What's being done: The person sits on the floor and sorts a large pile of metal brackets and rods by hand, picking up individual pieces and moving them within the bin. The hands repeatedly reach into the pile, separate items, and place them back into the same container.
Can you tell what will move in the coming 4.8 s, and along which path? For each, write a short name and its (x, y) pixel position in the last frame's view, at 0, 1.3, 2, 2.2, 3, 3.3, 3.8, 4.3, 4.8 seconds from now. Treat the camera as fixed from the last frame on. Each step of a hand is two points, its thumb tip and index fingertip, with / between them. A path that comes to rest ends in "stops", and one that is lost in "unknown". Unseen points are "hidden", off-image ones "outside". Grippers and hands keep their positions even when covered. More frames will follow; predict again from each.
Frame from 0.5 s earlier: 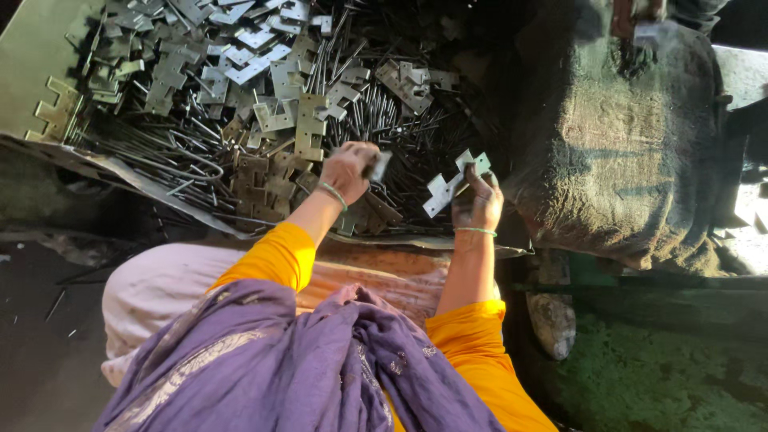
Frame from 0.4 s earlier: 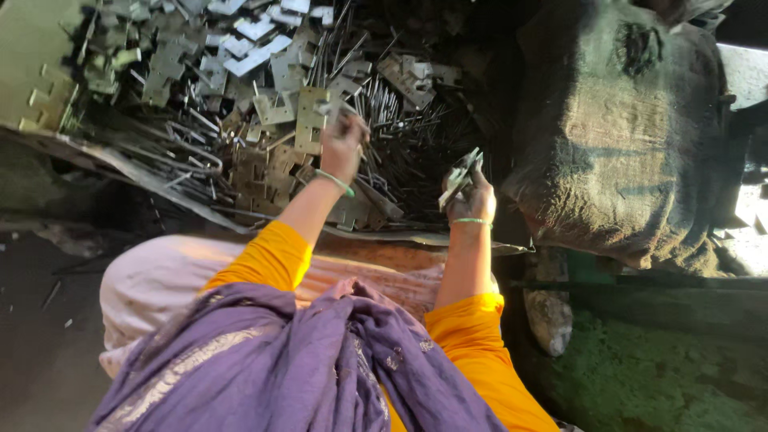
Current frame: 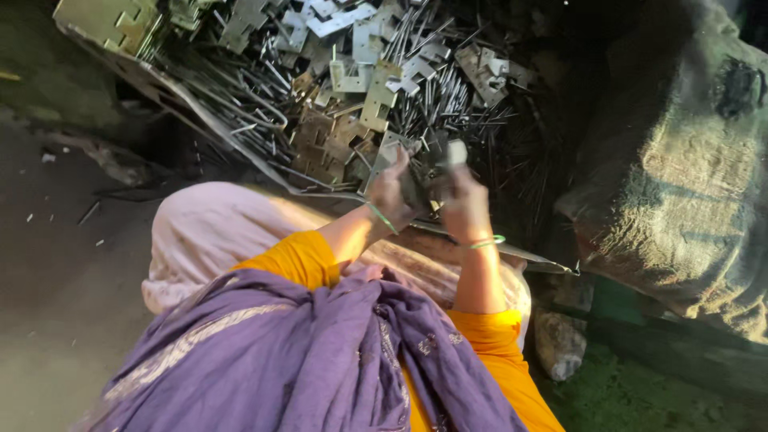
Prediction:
notched silver hinge leaf: (446, 170) (657, 188) hidden hidden hidden hidden hidden hidden hidden
notched steel hinge leaf: (415, 178) (652, 188) hidden hidden hidden hidden hidden hidden hidden
tarnished steel hinge leaf: hidden (290, 104) (331, 115) (320, 129) (604, 150) (673, 189) (665, 177) stops
notched silver hinge leaf: hidden hidden (460, 164) (460, 180) (618, 163) (673, 189) (665, 177) stops
notched grey hinge leaf: hidden hidden hidden hidden hidden hidden hidden (321, 88) (425, 133)
notched steel hinge leaf: hidden hidden hidden hidden hidden hidden hidden (428, 175) (521, 174)
left hand: (403, 154)/(423, 160) (314, 109)/(307, 91) (359, 119)/(356, 114) (341, 115)/(342, 115) (402, 180)/(410, 126) (398, 187)/(416, 137) (404, 179)/(419, 136) (337, 92)/(339, 68) (429, 143)/(433, 139)
right hand: (444, 186)/(443, 162) (442, 190)/(436, 181) (464, 189)/(467, 167) (462, 190)/(459, 174) (601, 192)/(593, 183) (652, 193)/(662, 190) (431, 213)/(443, 192) (448, 197)/(447, 186) (515, 194)/(519, 172)

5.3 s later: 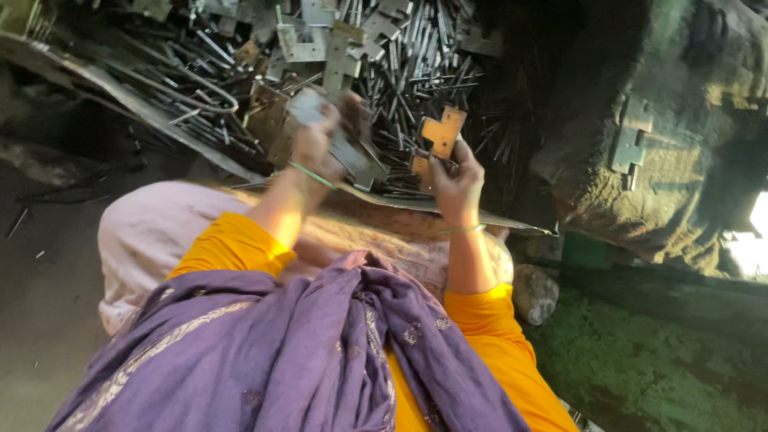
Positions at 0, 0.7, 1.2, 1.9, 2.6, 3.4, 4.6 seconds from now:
notched grey hinge leaf: (330, 134) (584, 129) (676, 128) (609, 146) hidden hidden hidden
notched steel hinge leaf: (438, 142) (594, 135) (676, 128) (609, 146) hidden hidden hidden
dull steel hinge leaf: hidden hidden hidden (305, 101) (233, 97) (312, 111) hidden
left hand: (332, 99)/(350, 94) (353, 189)/(365, 165) (340, 113)/(341, 108) (306, 89)/(302, 85) (252, 109)/(242, 72) (285, 152)/(285, 103) (322, 148)/(294, 111)
right hand: (433, 162)/(438, 137) (590, 141)/(596, 132) (653, 149)/(674, 138) (353, 184)/(353, 155) (440, 127)/(441, 110) (398, 109)/(396, 84) (424, 185)/(420, 161)

